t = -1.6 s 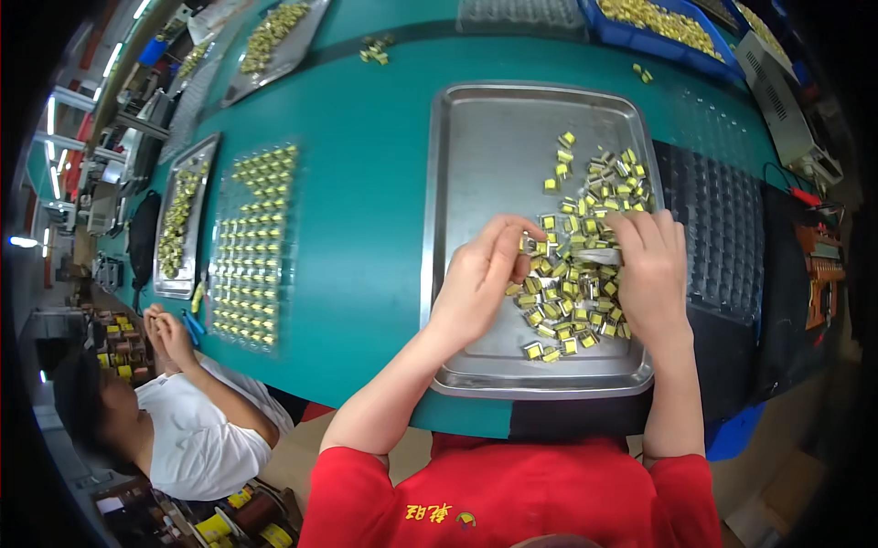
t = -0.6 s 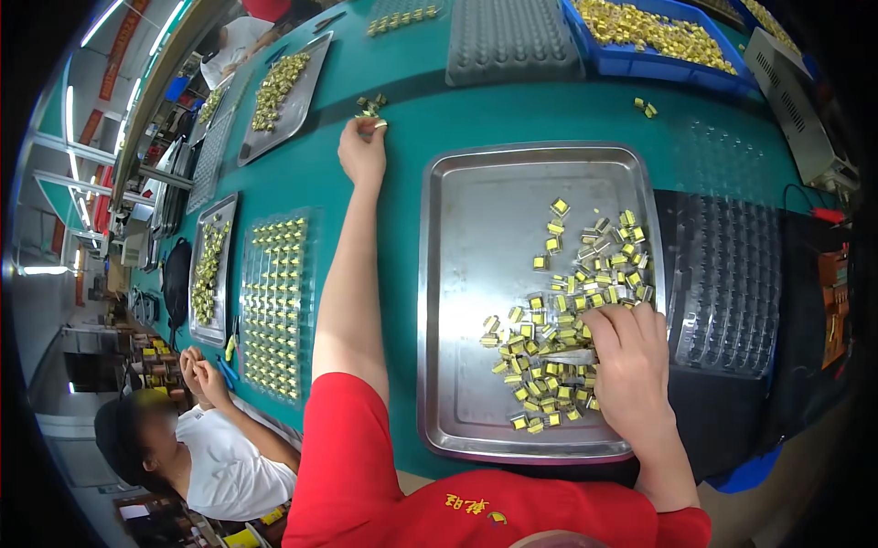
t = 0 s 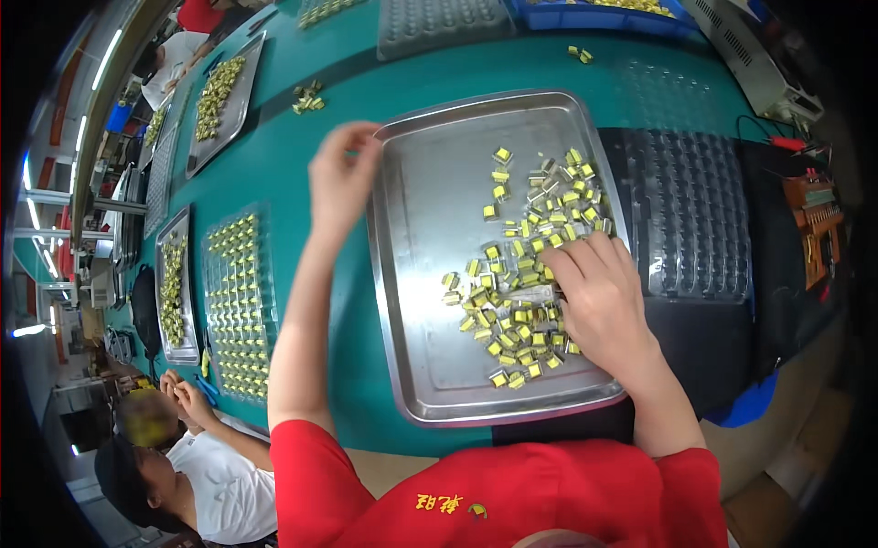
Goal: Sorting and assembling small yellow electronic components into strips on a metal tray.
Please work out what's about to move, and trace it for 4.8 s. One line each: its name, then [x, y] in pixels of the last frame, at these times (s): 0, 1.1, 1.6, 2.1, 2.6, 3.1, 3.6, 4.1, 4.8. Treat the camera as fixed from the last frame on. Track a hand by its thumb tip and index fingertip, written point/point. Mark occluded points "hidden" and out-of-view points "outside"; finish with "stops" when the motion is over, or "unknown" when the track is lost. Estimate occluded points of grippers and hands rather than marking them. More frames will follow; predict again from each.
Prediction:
small yellow transformer: hidden [474, 300] [477, 303] [477, 306] [480, 310] [482, 313] [478, 312] [484, 316] [473, 302]
left hand: [373, 144]/[370, 125] [471, 312]/[475, 271] [474, 317]/[481, 279] [470, 316]/[489, 282] [474, 317]/[495, 289] [474, 320]/[495, 294] [474, 321]/[490, 291] [479, 324]/[494, 293] [476, 317]/[475, 276]
right hand: [572, 282]/[552, 258] [571, 273]/[550, 257] [569, 278]/[548, 260] [565, 283]/[543, 262] [561, 283]/[541, 261] [559, 285]/[544, 264] [559, 276]/[548, 256] [562, 282]/[546, 261] [579, 264]/[555, 245]

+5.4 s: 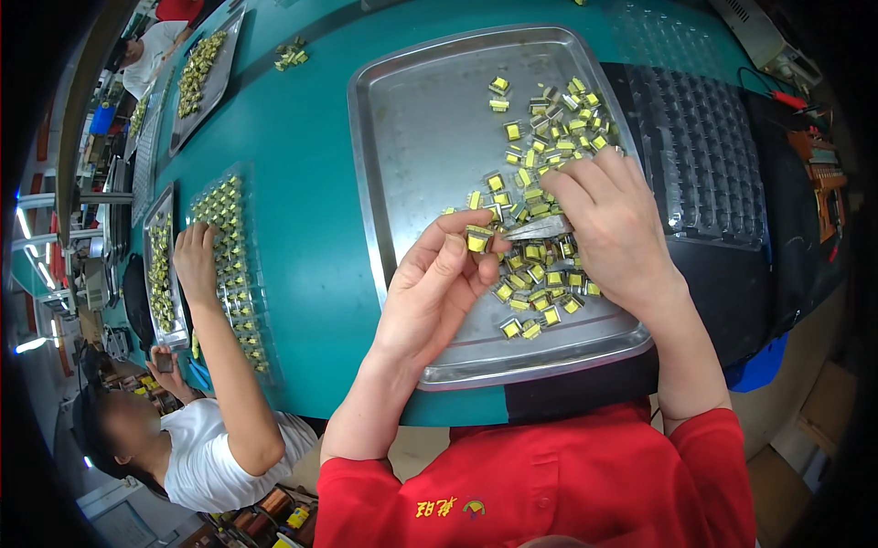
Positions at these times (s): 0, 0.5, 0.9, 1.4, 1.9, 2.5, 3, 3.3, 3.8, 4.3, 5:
small yellow transformer: [477, 240] [482, 250] [480, 248] [482, 251] [486, 257] [486, 254] [485, 254] [487, 255] [483, 256] [486, 254] [476, 250]
left hand: [448, 232]/[485, 211] [455, 235]/[497, 225] [485, 255]/[498, 223] [497, 268]/[503, 229] [502, 269]/[508, 230] [500, 267]/[508, 229] [502, 268]/[509, 229] [507, 267]/[511, 230] [505, 268]/[504, 228] [506, 271]/[503, 228] [502, 266]/[488, 221]

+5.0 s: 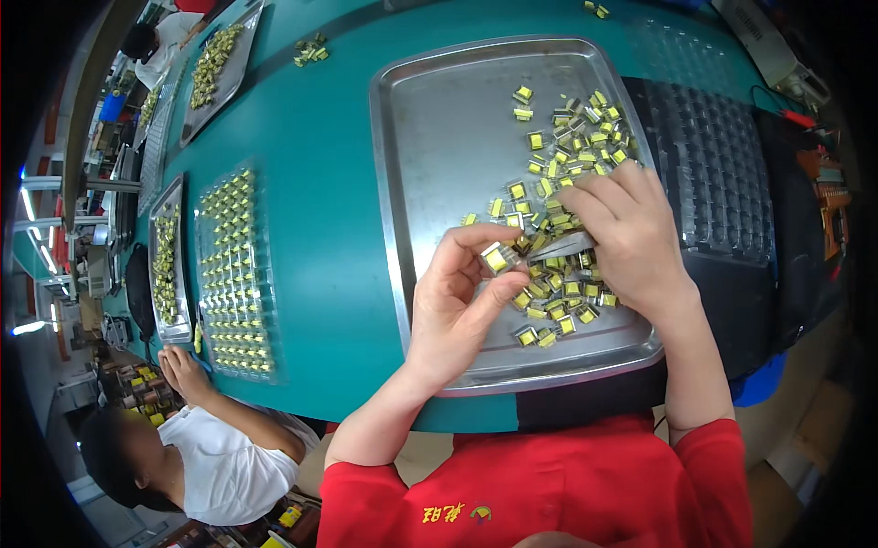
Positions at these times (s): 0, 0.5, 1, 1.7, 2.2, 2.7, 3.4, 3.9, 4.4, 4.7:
metal needle-nose pliers: [568, 245] [556, 242] [550, 249] [555, 249] [578, 227] [576, 218] [551, 225] [534, 221] [528, 232] [517, 241]
small yellow transformer: [497, 258] [488, 259] [493, 260] [498, 257] [479, 250] [434, 206] [333, 101] hidden hidden hidden
left hand: [522, 275]/[510, 228] [517, 272]/[494, 231] [515, 273]/[503, 232] [516, 268]/[514, 228] [451, 235]/[518, 224] [434, 214]/[446, 174] [333, 102]/[327, 91] [308, 59]/[302, 52] [288, 55]/[274, 53] [342, 108]/[338, 83]
right hand: [589, 219]/[570, 197] [587, 218]/[571, 191] [578, 223]/[565, 195] [581, 222]/[562, 199] [612, 206]/[582, 180] [609, 206]/[582, 180] [584, 209]/[564, 188] [570, 222]/[563, 197] [555, 221]/[560, 214] [546, 228]/[550, 219]

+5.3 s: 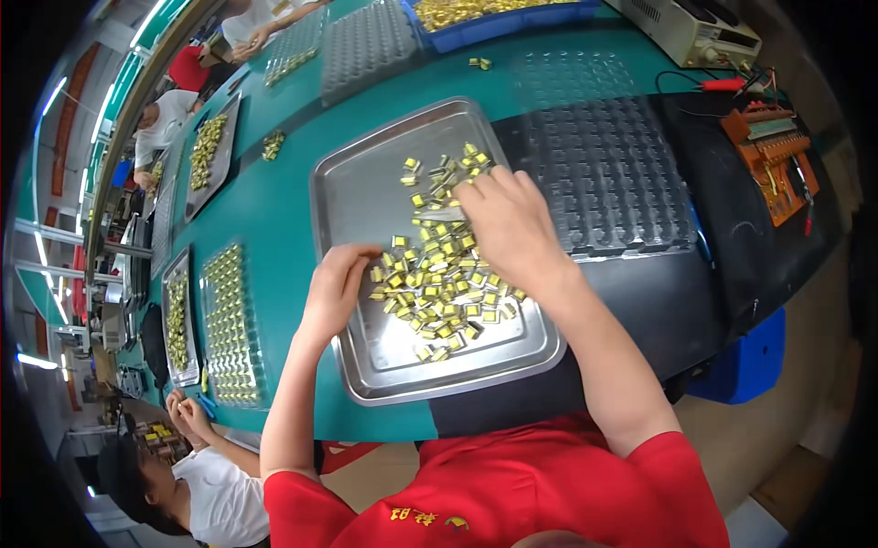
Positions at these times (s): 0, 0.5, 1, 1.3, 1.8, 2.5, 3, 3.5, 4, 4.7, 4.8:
metal needle-nose pliers: [446, 215] [477, 195] [480, 203] [474, 214] [443, 263] [431, 278] [434, 277] stops
small yellow transformer: [412, 164] [402, 197] [392, 234] [386, 258] [371, 281] [381, 290] [384, 292] [387, 297] [387, 298] [385, 296] [380, 297]
left hand: [361, 261]/[373, 245] [440, 153]/[439, 152] [386, 206]/[394, 195] [393, 272]/[394, 237] [384, 292]/[368, 259] [384, 300]/[385, 270] [386, 303]/[389, 275] [389, 307]/[389, 278] [389, 309]/[390, 279] [385, 308]/[390, 278] [380, 305]/[383, 276]
right hand: [478, 210]/[464, 202] [512, 200]/[485, 186] [503, 202]/[480, 191] [500, 215]/[478, 202] [469, 245]/[443, 233] [456, 257]/[436, 239] [457, 255]/[435, 237] [456, 260]/[432, 243] stops

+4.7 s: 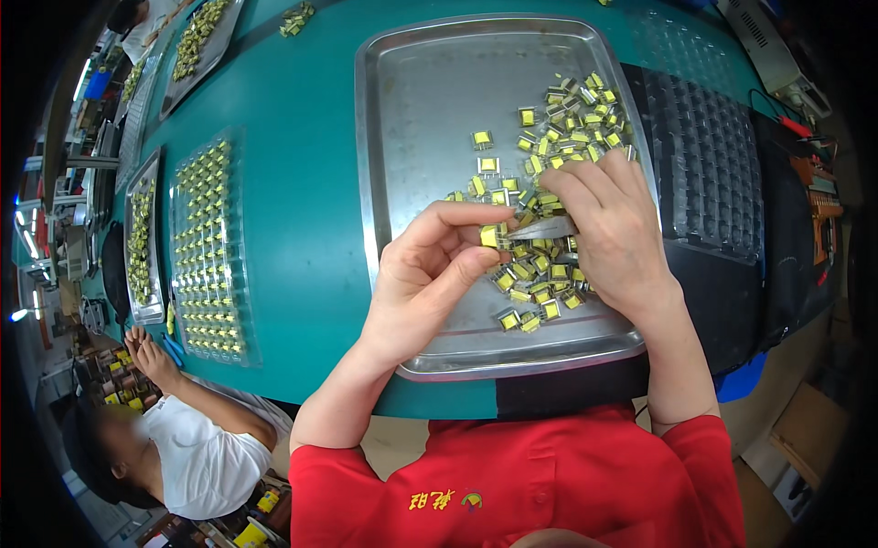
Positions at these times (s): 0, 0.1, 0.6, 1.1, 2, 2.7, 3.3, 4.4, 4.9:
metal needle-nose pliers: [550, 229] [550, 224] [552, 229] [549, 227] [550, 222] [545, 226] [547, 225] [545, 237] [580, 217]
small yellow transformer: [491, 236] [489, 236] [498, 236] [496, 235] [490, 229] [489, 229] [488, 236] [505, 252] [498, 232]
left hand: [489, 252]/[503, 211] [488, 249]/[496, 207] [494, 252]/[509, 210] [500, 251]/[504, 208] [496, 249]/[490, 197] [497, 248]/[490, 194] [461, 219]/[506, 217] [477, 244]/[516, 231] [484, 238]/[512, 201]

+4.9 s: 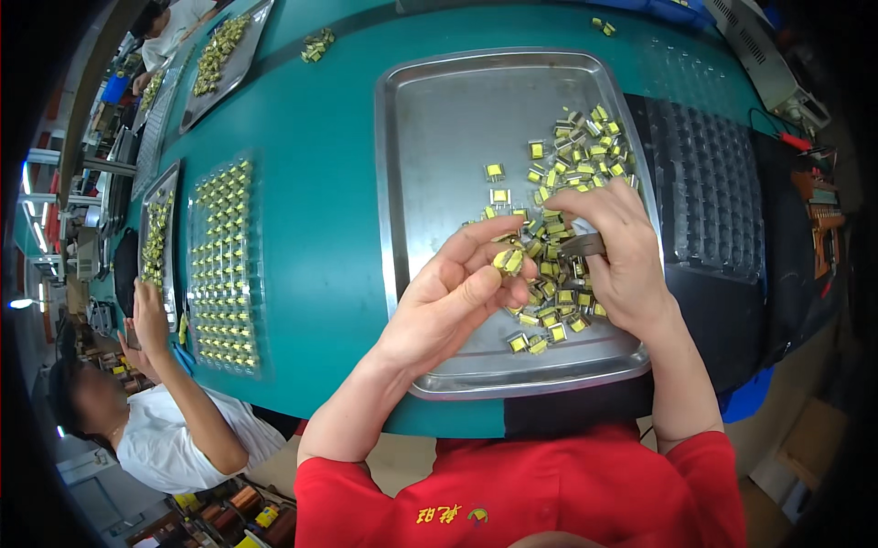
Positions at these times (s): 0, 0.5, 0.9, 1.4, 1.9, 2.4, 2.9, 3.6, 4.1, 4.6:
metal needle-nose pliers: [584, 245] [557, 242] [555, 246] [553, 252] [548, 251] [573, 237] [564, 242] [561, 243] [539, 255] [539, 263]
small yellow transformer: [508, 260] [491, 260] [497, 255] [502, 258] [499, 258] [502, 267] [490, 246] [468, 243] [489, 257] [486, 261]
left hand: [494, 267]/[520, 231] [508, 281]/[487, 231] [508, 278]/[495, 229] [502, 274]/[510, 232] [497, 273]/[507, 235] [513, 291]/[502, 241] [485, 261]/[488, 209] [439, 227]/[484, 210] [488, 256]/[512, 234] [495, 269]/[514, 236]
right hand: [586, 239]/[555, 207] [578, 226]/[562, 201] [585, 232]/[562, 205] [585, 228]/[566, 200] [578, 232]/[560, 207] [604, 218]/[579, 191] [604, 223]/[576, 196] [594, 223]/[570, 202] [577, 242]/[558, 216] [575, 246]/[555, 222]

